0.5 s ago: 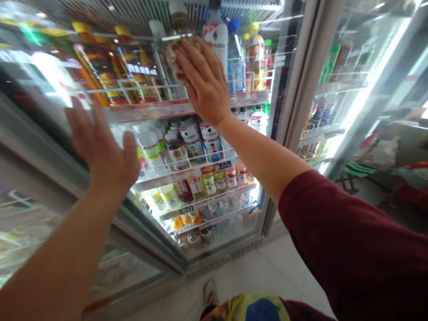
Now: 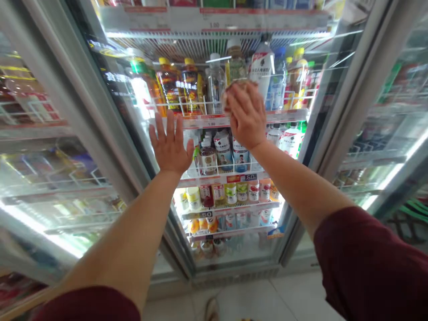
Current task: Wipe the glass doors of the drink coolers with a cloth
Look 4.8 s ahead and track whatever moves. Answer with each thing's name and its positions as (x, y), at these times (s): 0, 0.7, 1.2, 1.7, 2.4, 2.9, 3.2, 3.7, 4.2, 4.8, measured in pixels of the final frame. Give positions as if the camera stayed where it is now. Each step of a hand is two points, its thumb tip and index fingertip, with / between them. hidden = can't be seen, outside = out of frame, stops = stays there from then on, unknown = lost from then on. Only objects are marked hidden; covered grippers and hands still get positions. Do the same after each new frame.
beige patterned cloth: (239, 96) (202, 119) (202, 139) (195, 136) (210, 112) (209, 101) (234, 143) (223, 134) (207, 138) (204, 144)
left hand: (195, 141)/(180, 115) (194, 143)/(179, 123) (190, 144)/(189, 134) (192, 147)/(192, 133) (219, 125)/(219, 103) (223, 122)/(220, 99) (236, 145)/(243, 133) (228, 146)/(236, 131) (215, 148)/(216, 132) (211, 157)/(213, 138)
right hand: (231, 119)/(219, 101) (215, 130)/(191, 104) (240, 131)/(231, 102) (258, 127)/(250, 103) (258, 127)/(250, 104) (259, 126)/(249, 103) (259, 126)/(250, 103) (260, 126)/(251, 105) (258, 128)/(253, 105) (257, 130)/(254, 105)

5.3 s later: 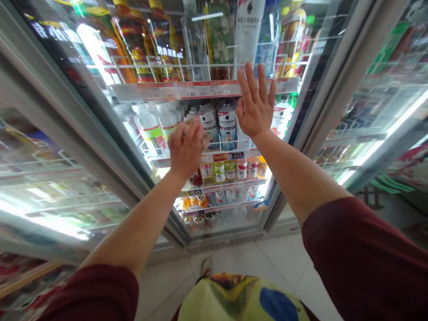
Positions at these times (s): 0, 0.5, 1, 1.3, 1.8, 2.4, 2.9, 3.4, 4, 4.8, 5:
beige patterned cloth: (194, 136) (207, 142) (203, 151) (158, 113) (164, 120) (198, 150) (190, 144) (172, 135) (144, 102) (180, 124) (175, 126)
left hand: (197, 144)/(200, 126) (207, 146)/(212, 130) (200, 149)/(206, 136) (176, 131)/(171, 111) (174, 139)/(172, 118) (198, 150)/(201, 139) (194, 149)/(196, 139) (181, 147)/(182, 132) (167, 127)/(161, 106) (187, 139)/(192, 127) (182, 138)/(185, 123)

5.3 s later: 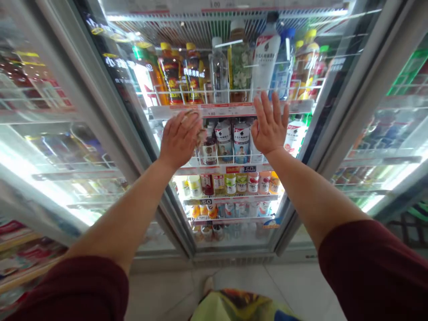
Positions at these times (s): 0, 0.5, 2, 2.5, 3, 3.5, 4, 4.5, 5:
beige patterned cloth: (193, 128) (183, 123) (190, 135) (212, 140) (218, 138) (210, 133) (204, 118) (198, 112) (210, 122)
left hand: (197, 141)/(202, 128) (189, 138)/(195, 121) (193, 145)/(202, 129) (206, 142)/(220, 130) (214, 141)/(230, 133) (210, 143)/(222, 132) (210, 131)/(221, 116) (206, 127)/(215, 111) (214, 132)/(222, 114)

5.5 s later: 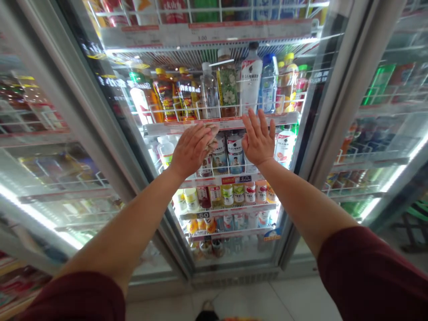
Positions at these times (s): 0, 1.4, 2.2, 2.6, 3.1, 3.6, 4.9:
beige patterned cloth: (207, 139) (169, 151) (153, 144) (157, 123) (187, 120) (194, 68) (161, 41)
left hand: (210, 150)/(215, 135) (178, 162)/(176, 146) (166, 157)/(165, 142) (169, 139)/(169, 120) (180, 130)/(164, 96) (165, 144)/(147, 120) (166, 145)/(153, 121)
right hand: (246, 137)/(242, 115) (246, 137)/(241, 116) (246, 136)/(242, 116) (246, 137)/(243, 118) (180, 136)/(165, 118) (198, 89)/(188, 71) (177, 55)/(165, 33)

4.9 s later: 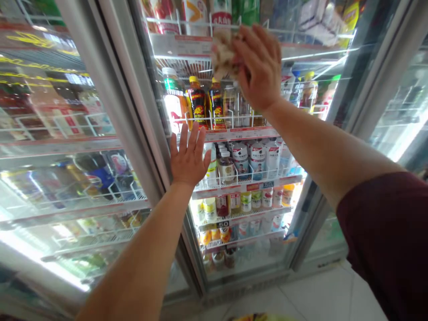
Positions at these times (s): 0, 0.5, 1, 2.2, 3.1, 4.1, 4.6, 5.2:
beige patterned cloth: (229, 54) (275, 22) (261, 42) (333, 43) (333, 77) (290, 132) (263, 144) (270, 117)
right hand: (242, 67)/(233, 46) (262, 51)/(258, 21) (265, 65)/(257, 46) (323, 68)/(329, 47) (333, 95)/(331, 76) (301, 135)/(290, 124) (278, 141)/(265, 134) (271, 136)/(266, 116)

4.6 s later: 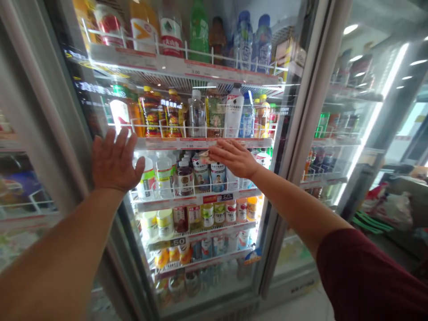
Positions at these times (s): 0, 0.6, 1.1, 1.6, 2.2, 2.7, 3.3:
beige patterned cloth: (209, 156) (213, 130) (181, 165) (197, 179) (257, 148) (261, 125) (246, 99)
right hand: (225, 154)/(209, 147) (216, 149)/(210, 130) (188, 172)/(170, 162) (209, 181)/(193, 175) (255, 162)/(253, 147) (264, 137)/(264, 121) (251, 116)/(250, 98)

